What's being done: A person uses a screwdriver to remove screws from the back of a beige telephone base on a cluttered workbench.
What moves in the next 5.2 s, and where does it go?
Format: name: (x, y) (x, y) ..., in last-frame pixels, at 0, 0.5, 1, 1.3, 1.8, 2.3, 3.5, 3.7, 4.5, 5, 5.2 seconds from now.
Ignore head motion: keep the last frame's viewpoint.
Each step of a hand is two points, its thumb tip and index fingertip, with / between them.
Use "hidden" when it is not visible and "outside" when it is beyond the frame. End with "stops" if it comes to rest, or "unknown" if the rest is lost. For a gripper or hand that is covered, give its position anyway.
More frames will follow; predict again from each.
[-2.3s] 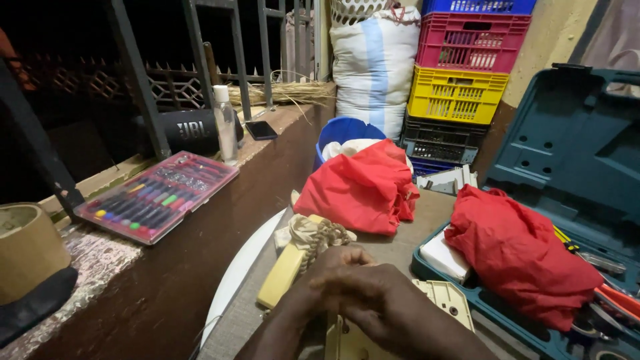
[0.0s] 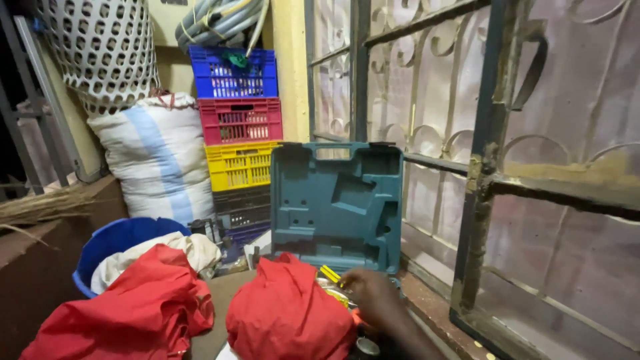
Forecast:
yellow-handled screwdriver: hidden (332, 291) (334, 287) outside outside outside outside outside outside stops
right hand: (353, 284)/(340, 287) (342, 301)/(340, 298) (336, 287)/(320, 263) outside outside outside outside outside outside outside outside

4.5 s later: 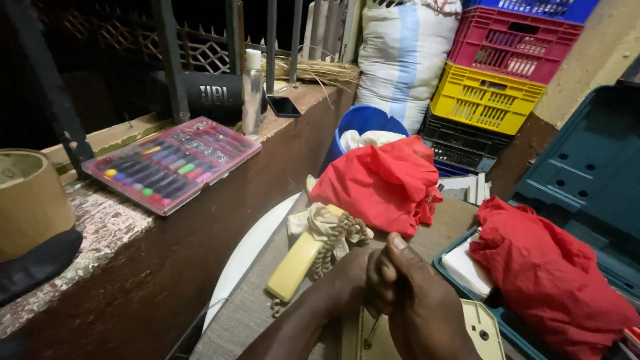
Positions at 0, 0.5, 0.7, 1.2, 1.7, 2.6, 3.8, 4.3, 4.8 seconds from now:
yellow-handled screwdriver: (378, 320) (376, 322) (379, 320) (385, 314) (392, 308) (384, 279) (393, 302) (397, 296) (395, 292)
beige telephone base: (430, 338) (428, 334) (431, 333) (440, 326) outside stops
left hand: (400, 269)/(395, 281) (383, 268)/(379, 277) (373, 263)/(371, 271) (366, 255)/(367, 262) (354, 268)/(362, 270) (406, 305)/(393, 297) (413, 318)/(382, 308) (411, 320)/(395, 300) (406, 303)/(382, 308)
right hand: (393, 235)/(386, 277) (400, 241)/(398, 288) (379, 242)/(396, 287) (368, 255)/(368, 282) (395, 243)/(387, 282) (376, 257)/(396, 266) (388, 283)/(395, 289) (370, 296)/(398, 293) (367, 288)/(390, 288)

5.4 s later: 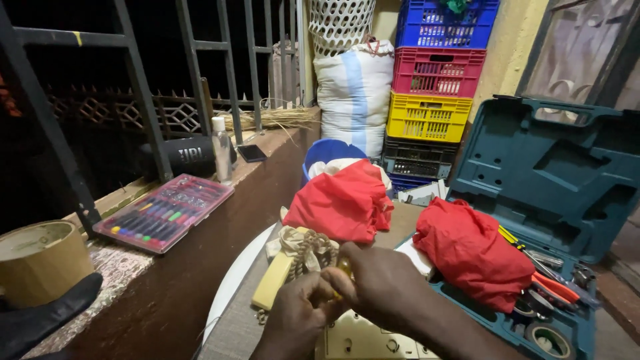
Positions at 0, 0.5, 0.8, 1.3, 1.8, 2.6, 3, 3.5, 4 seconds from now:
yellow-handled screwdriver: (344, 272) (338, 299) (324, 291) (329, 282) (376, 281) (345, 272) (342, 275) (341, 278) (329, 281)
left hand: (350, 303)/(334, 307) (325, 326)/(331, 318) (330, 318)/(336, 312) (341, 317)/(334, 316) (324, 330)/(334, 326) (323, 339)/(318, 306) (322, 343)/(317, 304) (322, 343)/(320, 306) (335, 315)/(339, 323)
right hand: (327, 273)/(347, 269) (323, 271)/(345, 277) (342, 286)/(306, 265) (334, 285)/(312, 269) (394, 278)/(374, 270) (339, 279)/(336, 242) (334, 281)/(333, 243) (336, 284)/(325, 250) (346, 289)/(317, 257)

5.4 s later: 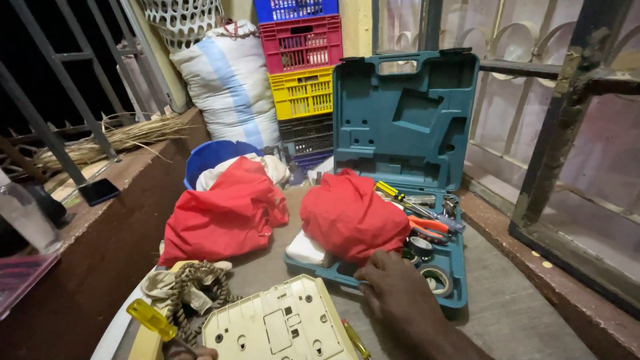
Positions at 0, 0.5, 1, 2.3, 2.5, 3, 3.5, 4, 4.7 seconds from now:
yellow-handled screwdriver: hidden hidden (209, 347) (272, 328) (272, 329) (280, 329) (258, 347) (258, 339) (256, 350)
beige telephone base: (280, 328) (310, 337) (340, 346) outside stops
small red-capped tester screwdriver: (356, 340) (382, 326) (406, 314) (297, 312) (295, 314) (288, 333) (281, 337) (282, 333) (285, 350)

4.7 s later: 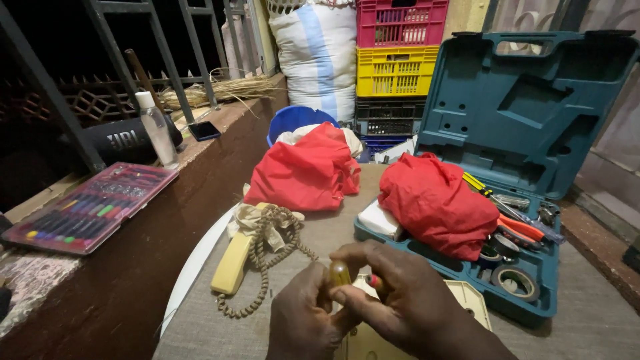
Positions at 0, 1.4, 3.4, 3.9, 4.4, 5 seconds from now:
yellow-handled screwdriver: (340, 280) hidden hidden hidden (440, 277) (543, 330)
beige telephone base: (405, 335) (405, 335) hidden (376, 263) (376, 263) (356, 308)
small red-capped tester screwdriver: (376, 282) outside hidden hidden hidden hidden
left hand: (369, 291)/(331, 305) outside unknown
right hand: (338, 296)/(335, 263) outside unknown

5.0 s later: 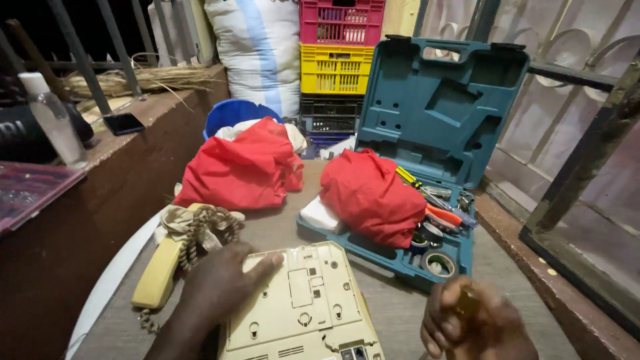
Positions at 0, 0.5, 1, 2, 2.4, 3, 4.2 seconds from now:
yellow-handled screwdriver: (463, 308) (385, 356) (381, 355) (373, 352) hidden hidden (412, 321)
left hand: (279, 255)/(255, 251) (280, 260)/(270, 263) (279, 258)/(257, 247) (278, 258)/(261, 257) (280, 258)/(266, 257) (280, 257)/(262, 258) (280, 255)/(269, 265)
right hand: (473, 286)/(448, 302) (431, 289)/(427, 329) (397, 292)/(388, 323) (411, 289)/(429, 333) (398, 287)/(387, 307) (395, 301)/(405, 333) (375, 303)/(397, 306)

